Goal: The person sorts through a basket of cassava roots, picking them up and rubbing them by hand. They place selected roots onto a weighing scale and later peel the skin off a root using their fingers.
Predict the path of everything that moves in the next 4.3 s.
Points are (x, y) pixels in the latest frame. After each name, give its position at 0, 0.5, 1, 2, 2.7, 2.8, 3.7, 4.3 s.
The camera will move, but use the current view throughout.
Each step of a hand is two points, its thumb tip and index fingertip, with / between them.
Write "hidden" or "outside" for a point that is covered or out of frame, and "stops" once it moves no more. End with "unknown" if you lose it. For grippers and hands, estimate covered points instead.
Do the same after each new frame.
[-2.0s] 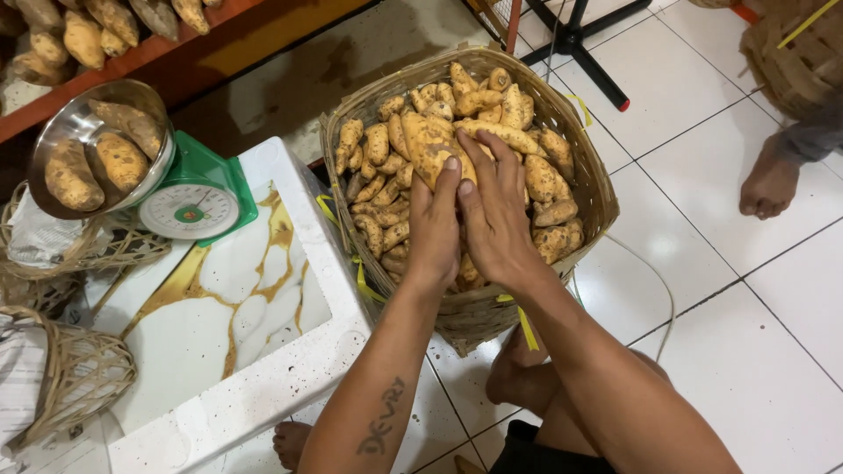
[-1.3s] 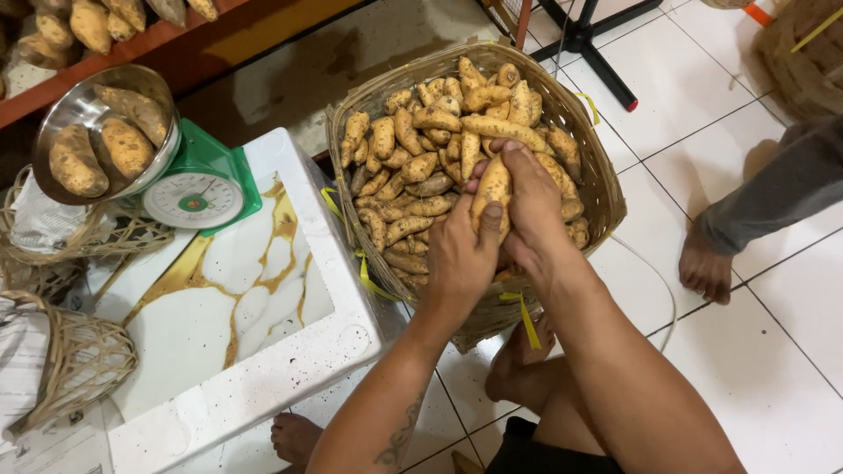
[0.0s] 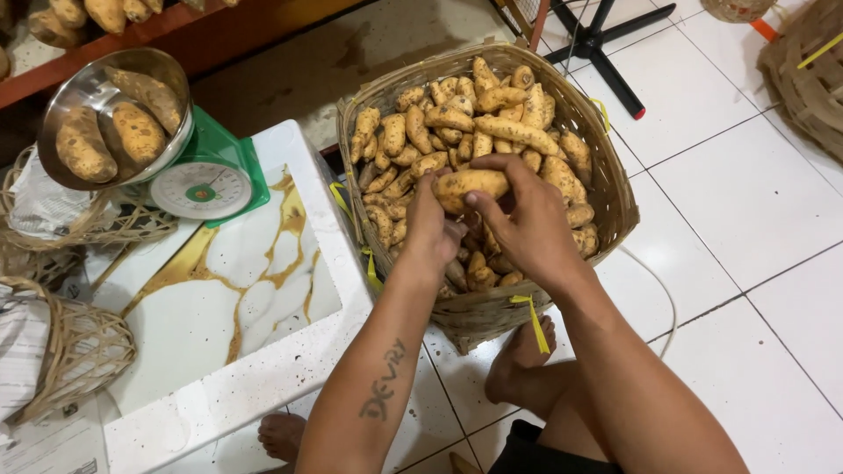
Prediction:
large yellow cassava root: (469, 188) (471, 192) (459, 196) (498, 132) (131, 84) (101, 90) (98, 118) (136, 127)
left hand: (430, 165)/(449, 168) (464, 158)/(465, 170) (423, 146)/(440, 149) (490, 187)/(477, 159) (152, 152)/(127, 110) (103, 145)/(87, 105) (151, 162)/(99, 134) (155, 169)/(105, 110)
right hand: (468, 197)/(475, 165) (475, 206)/(472, 177) (460, 210)/(463, 183) (483, 147)/(520, 114) (173, 136)/(142, 64) (116, 112)/(102, 64) (109, 125)/(110, 99) (172, 160)/(135, 92)

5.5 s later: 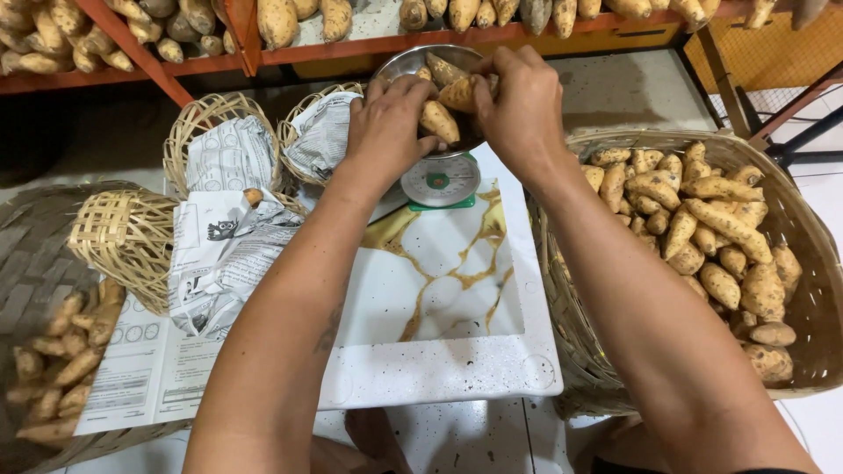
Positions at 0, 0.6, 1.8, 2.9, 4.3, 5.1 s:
large yellow cassava root: (437, 118) (435, 117) (436, 118) (439, 114) (406, 111) (406, 111)
short orange-yellow cassava root: (460, 93) (462, 86) (461, 98) (466, 103) (434, 100) (434, 100)
left hand: (436, 147)/(428, 94) (453, 147)/(426, 84) (448, 146)/(442, 77) (453, 142)/(440, 80) (601, 196)/(609, 148) (623, 294)/(621, 290)
right hand: (486, 82)/(484, 74) (469, 94)/(492, 87) (482, 83)/(508, 79) (480, 77)/(500, 73) (637, 189)/(643, 167) (663, 284)/(656, 271)

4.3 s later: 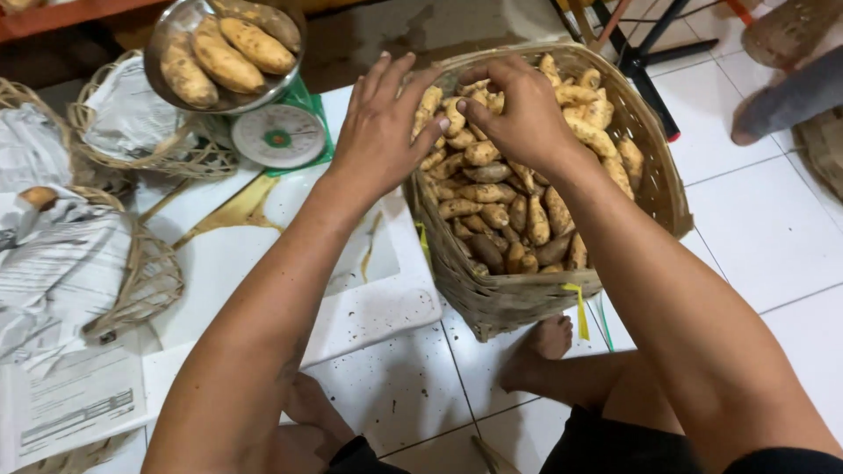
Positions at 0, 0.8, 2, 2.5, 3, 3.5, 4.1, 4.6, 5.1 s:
brown dirt-patched cassava root: hidden hidden hidden hidden hidden (432, 143) (344, 220) (369, 236) (343, 247)
left hand: (438, 122)/(432, 70) (503, 217)/(502, 214) (496, 243)/(493, 249) (483, 260)/(478, 261) (488, 214)/(482, 196) (428, 152)/(405, 125) (365, 219)/(332, 184) (388, 239)/(344, 202) (366, 256)/(308, 198)
right hand: (468, 107)/(470, 85) (534, 200)/(527, 189) (513, 226)/(511, 221) (496, 240)/(500, 235) (492, 211)/(498, 200) (442, 168)/(437, 119) (373, 201)/(353, 172) (386, 212)/(357, 210) (353, 213)/(326, 218)

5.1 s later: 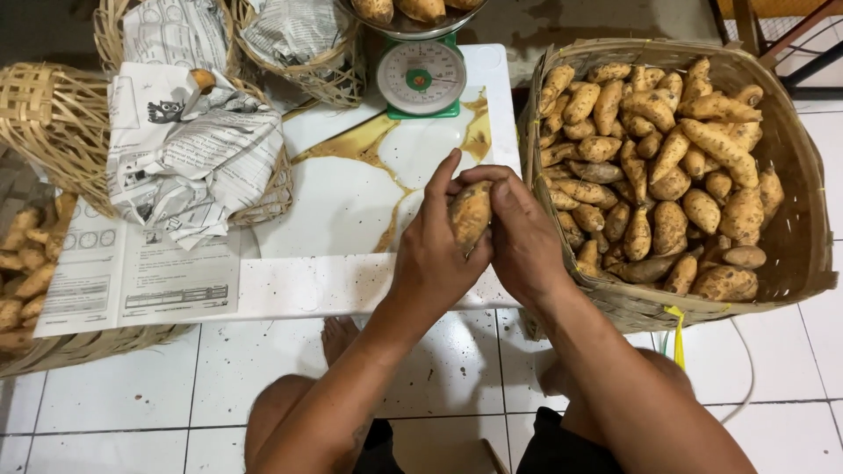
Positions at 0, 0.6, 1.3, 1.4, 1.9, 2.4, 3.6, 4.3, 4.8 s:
brown dirt-patched cassava root: (470, 215) (467, 198) (456, 195) (451, 192) (451, 191) (454, 199) (447, 203) (466, 202) (464, 202)
left hand: (484, 230)/(454, 154) (475, 216)/(437, 179) (449, 204)/(448, 160) (441, 201)/(443, 161) (455, 198)/(453, 152) (451, 204)/(453, 156) (412, 186)/(457, 149) (445, 192)/(451, 147) (447, 194)/(453, 166)
right hand: (500, 183)/(463, 180) (517, 207)/(510, 175) (464, 216)/(463, 176) (465, 209)/(458, 172) (468, 202)/(478, 187) (506, 186)/(485, 188) (447, 231)/(453, 178) (479, 184)/(471, 151) (484, 173)/(453, 163)

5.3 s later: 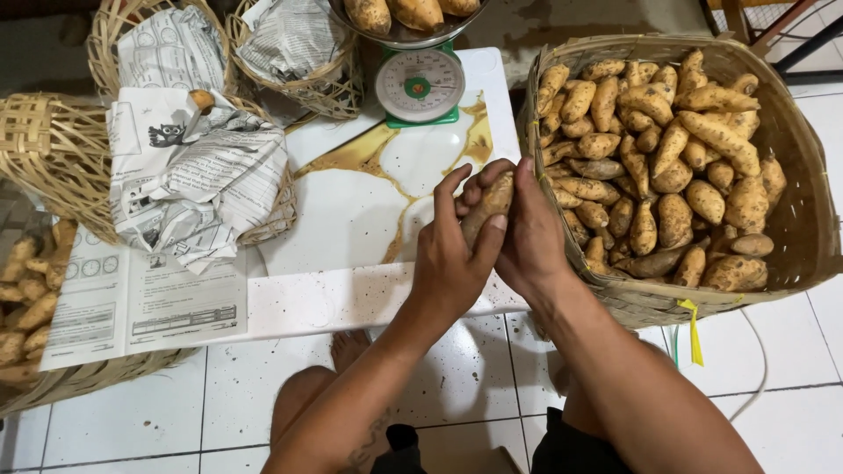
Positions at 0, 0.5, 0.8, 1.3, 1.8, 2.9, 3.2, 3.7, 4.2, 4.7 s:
brown dirt-patched cassava root: (489, 208) (484, 210) (508, 200) (485, 200) (453, 209) (454, 218) (459, 218) (443, 225) (469, 209) (463, 212)
left hand: (504, 220)/(472, 166) (495, 227)/(479, 170) (498, 246)/(481, 161) (497, 224)/(480, 177) (430, 202)/(452, 174) (423, 190)/(459, 174) (432, 192)/(462, 179) (412, 190)/(445, 198) (482, 217)/(464, 159) (482, 214)/(473, 177)
right hand: (534, 163)/(487, 183) (521, 165)/(490, 185) (570, 141)/(533, 145) (516, 149)/(492, 169) (488, 182)/(451, 213) (483, 194)/(454, 231) (489, 181)/(444, 201) (469, 198)/(442, 222) (496, 166)/(461, 208) (481, 177)/(449, 201)

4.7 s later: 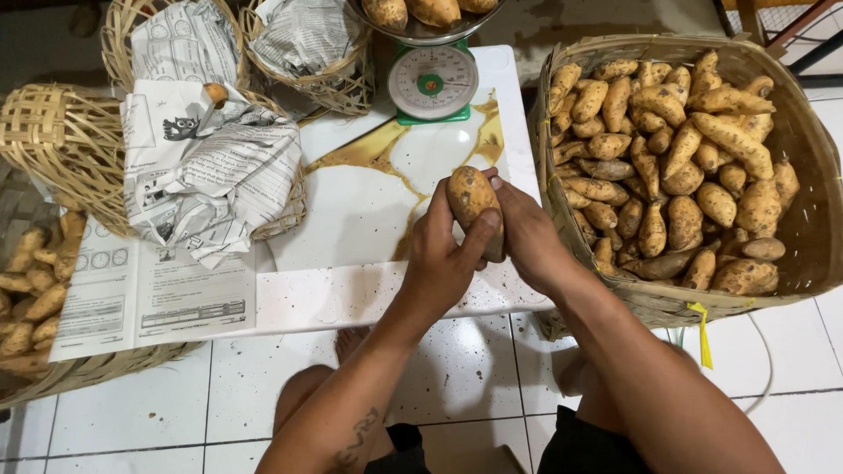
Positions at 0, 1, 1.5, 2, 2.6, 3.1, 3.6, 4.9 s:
brown dirt-patched cassava root: (476, 209) (463, 198) (468, 204) (464, 204) (466, 206) (470, 209) (469, 207) (471, 215)
left hand: (496, 212)/(486, 175) (478, 211)/(467, 169) (482, 221)/(478, 176) (483, 224)/(476, 177) (487, 228)/(477, 180) (489, 227)/(485, 179) (480, 225)/(480, 177) (466, 218)/(478, 190)
right hand: (494, 175)/(461, 199) (500, 194)/(497, 188) (501, 200)/(500, 197) (507, 199)/(493, 193) (500, 196)/(499, 193) (506, 192)/(499, 186) (502, 196)/(502, 196) (478, 217)/(494, 195)

